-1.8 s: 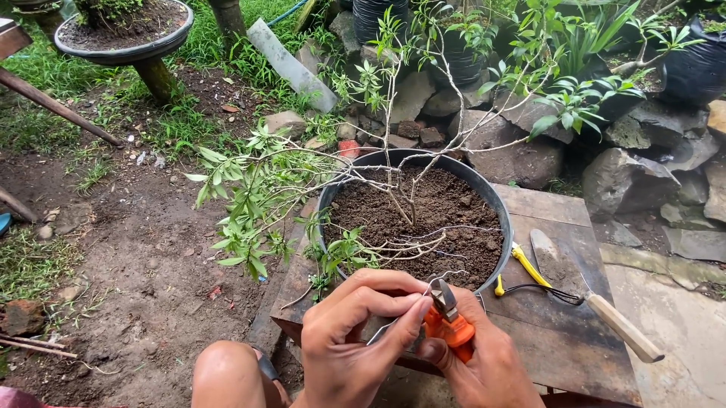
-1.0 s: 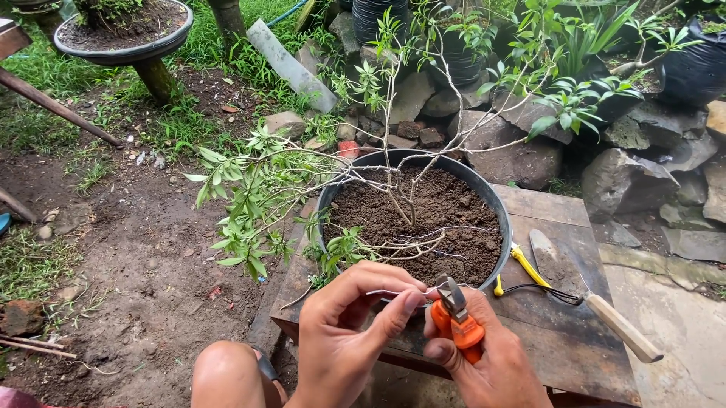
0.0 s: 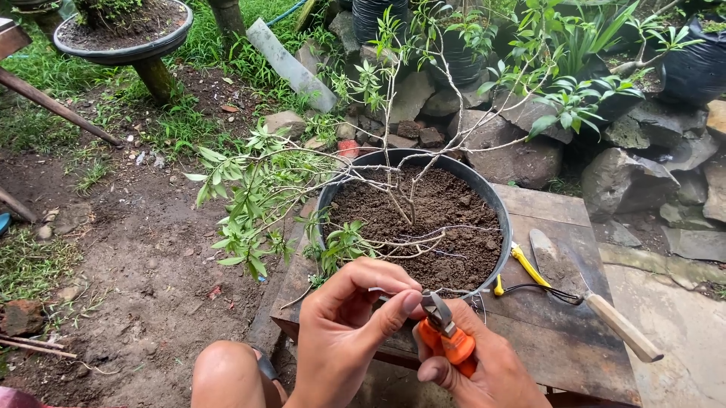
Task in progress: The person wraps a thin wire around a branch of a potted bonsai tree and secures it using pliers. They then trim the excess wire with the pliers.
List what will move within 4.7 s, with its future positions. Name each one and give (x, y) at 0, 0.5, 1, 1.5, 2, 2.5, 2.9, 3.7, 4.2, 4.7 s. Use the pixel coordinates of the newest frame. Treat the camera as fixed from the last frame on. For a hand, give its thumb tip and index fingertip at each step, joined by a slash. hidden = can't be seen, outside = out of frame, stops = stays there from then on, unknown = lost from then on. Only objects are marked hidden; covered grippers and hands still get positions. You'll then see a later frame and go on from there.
orange-handled pliers: (447, 335) (450, 332) (451, 331) (446, 329) (448, 328) (469, 318) (455, 322) (450, 324) (455, 317) (458, 319)
long thin silver wire: (427, 296) (438, 280) (442, 275) (439, 283) (441, 277) (465, 264) (454, 270) (454, 269) (456, 254) (464, 260)
left hand: (413, 302)/(408, 296) (424, 301)/(416, 299) (430, 311)/(422, 310) (412, 298)/(406, 304) (419, 299)/(413, 306) (435, 309)/(441, 297) (412, 292)/(421, 293) (416, 295)/(418, 298) (428, 299)/(428, 294) (424, 296)/(427, 292)
right hand: (421, 367)/(416, 330) (418, 356)/(419, 315) (419, 344)/(430, 304) (426, 365)/(411, 319) (419, 350)/(422, 309) (433, 325)/(453, 285) (432, 350)/(425, 310) (424, 346)/(422, 316) (427, 327)/(442, 286) (429, 330)/(439, 293)

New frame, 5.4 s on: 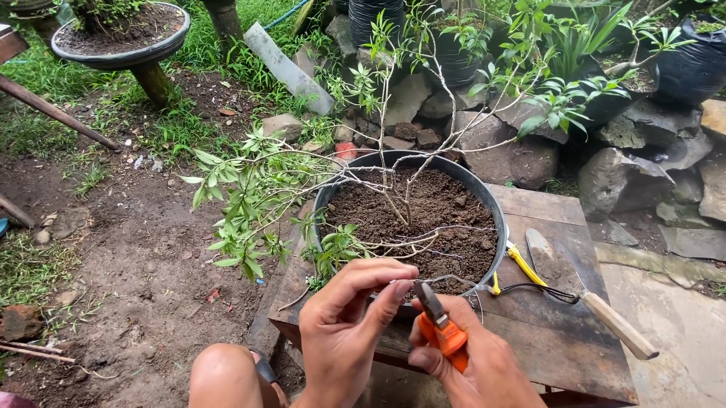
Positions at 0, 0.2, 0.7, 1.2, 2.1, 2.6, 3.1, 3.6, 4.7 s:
orange-handled pliers: (441, 328) (435, 367) (486, 334) (473, 330) (470, 331) (465, 343) (481, 311) (496, 311) (518, 312)
long thin silver wire: (442, 278) (440, 284) (432, 303) (430, 294) hidden hidden (437, 281) (445, 273) (451, 278)
left hand: (405, 287)/(409, 277) (384, 276)/(390, 261) (413, 299)/(410, 283) (428, 304)/(420, 283) (430, 321)/(434, 315) (427, 325)/(434, 320) (416, 296)/(414, 283) (407, 290)/(413, 269) (412, 288)/(422, 276)
right hand: (411, 349)/(415, 308) (414, 393)/(407, 354) (456, 358)/(471, 295) (447, 350)/(452, 293) (445, 358)/(442, 317) (453, 371)/(433, 342) (453, 335)/(453, 297) (471, 326)/(472, 308) (493, 336)/(492, 301)

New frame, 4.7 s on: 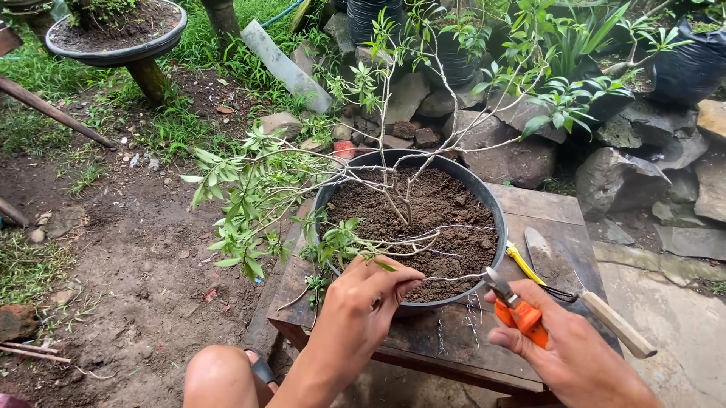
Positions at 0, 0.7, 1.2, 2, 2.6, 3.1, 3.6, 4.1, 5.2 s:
long thin silver wire: (451, 278) (456, 266) (450, 261) (437, 267) (453, 246) stops
short twisted silver wire: (440, 335) (440, 335) (440, 335) (440, 335) (440, 335) (440, 335) (438, 339) hidden (479, 320)
left hand: (412, 288)/(422, 275) (425, 288)/(424, 271) (429, 278)/(423, 273) (427, 281)/(429, 262) (434, 284)/(428, 260) (428, 349)/(454, 359) (433, 377)/(427, 372) (427, 407)/(424, 400) (461, 293)/(476, 294)
right hand: (493, 336)/(492, 300) (498, 319)/(511, 315) (530, 259)/(533, 240) (473, 272)/(440, 262) (474, 245)/(444, 220) (510, 292)/(506, 267) (435, 323)/(454, 319) (497, 311)/(494, 322) (489, 334)/(491, 344)

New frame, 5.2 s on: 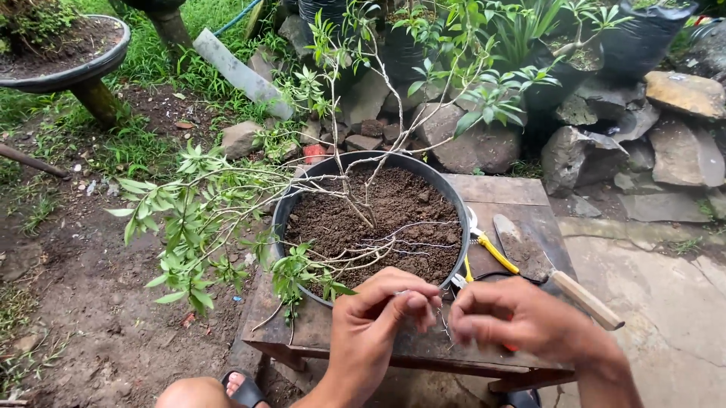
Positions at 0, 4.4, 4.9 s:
short twisted silver wire: (441, 318) (416, 262) (413, 261)
left hand: (420, 294)/(435, 292) (415, 285)/(421, 286) (413, 282)/(419, 285)

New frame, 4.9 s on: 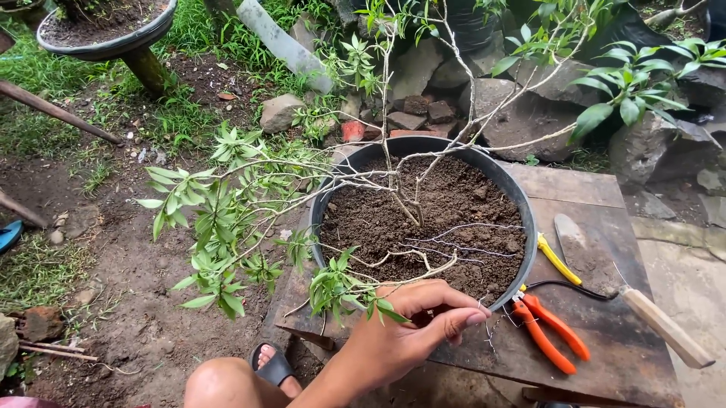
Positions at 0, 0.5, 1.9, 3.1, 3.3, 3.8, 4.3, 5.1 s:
orange-handled pliers: (546, 329) (546, 329) (546, 329) (529, 315) (530, 315) (565, 288) (583, 331) (529, 342)
short twisted silver wire: (483, 300) (486, 306) (504, 310) (514, 304) (515, 306) (516, 309) (515, 304) (522, 317)
left hand: (475, 315)/(481, 318) (477, 323)/(484, 324) (488, 323)/(501, 320) (497, 315)/(503, 295) (497, 317)/(504, 295) (497, 316)/(502, 293) (495, 315)/(500, 292) (520, 340)/(522, 314)

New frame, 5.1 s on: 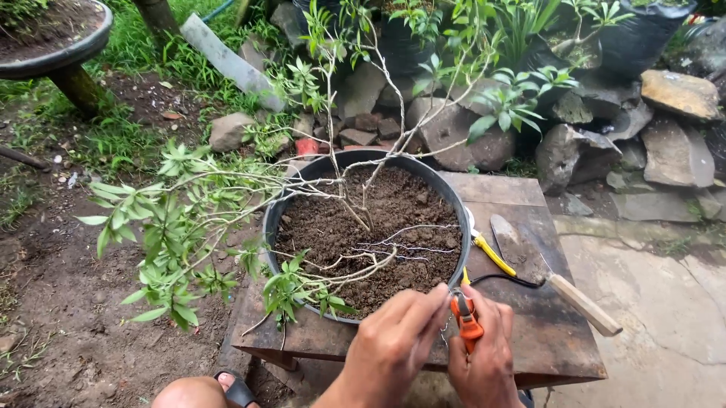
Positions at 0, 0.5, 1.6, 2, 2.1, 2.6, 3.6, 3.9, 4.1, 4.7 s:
left hand: (446, 307)/(445, 284) (448, 308)/(444, 289) (436, 313)/(454, 290) (434, 309)/(449, 288) (432, 308)/(447, 286) (440, 313)/(454, 291) (442, 310)/(454, 304) (449, 316)/(460, 321) (451, 320)/(461, 329) (449, 322)/(461, 327)
right hand: (463, 333)/(471, 286) (466, 326)/(486, 284) (466, 347)/(446, 323) (460, 343)/(444, 312) (458, 337)/(457, 300) (469, 337)/(471, 289) (454, 333)/(461, 295) (465, 329)/(475, 287) (468, 328)/(479, 287) (467, 338)/(475, 293)

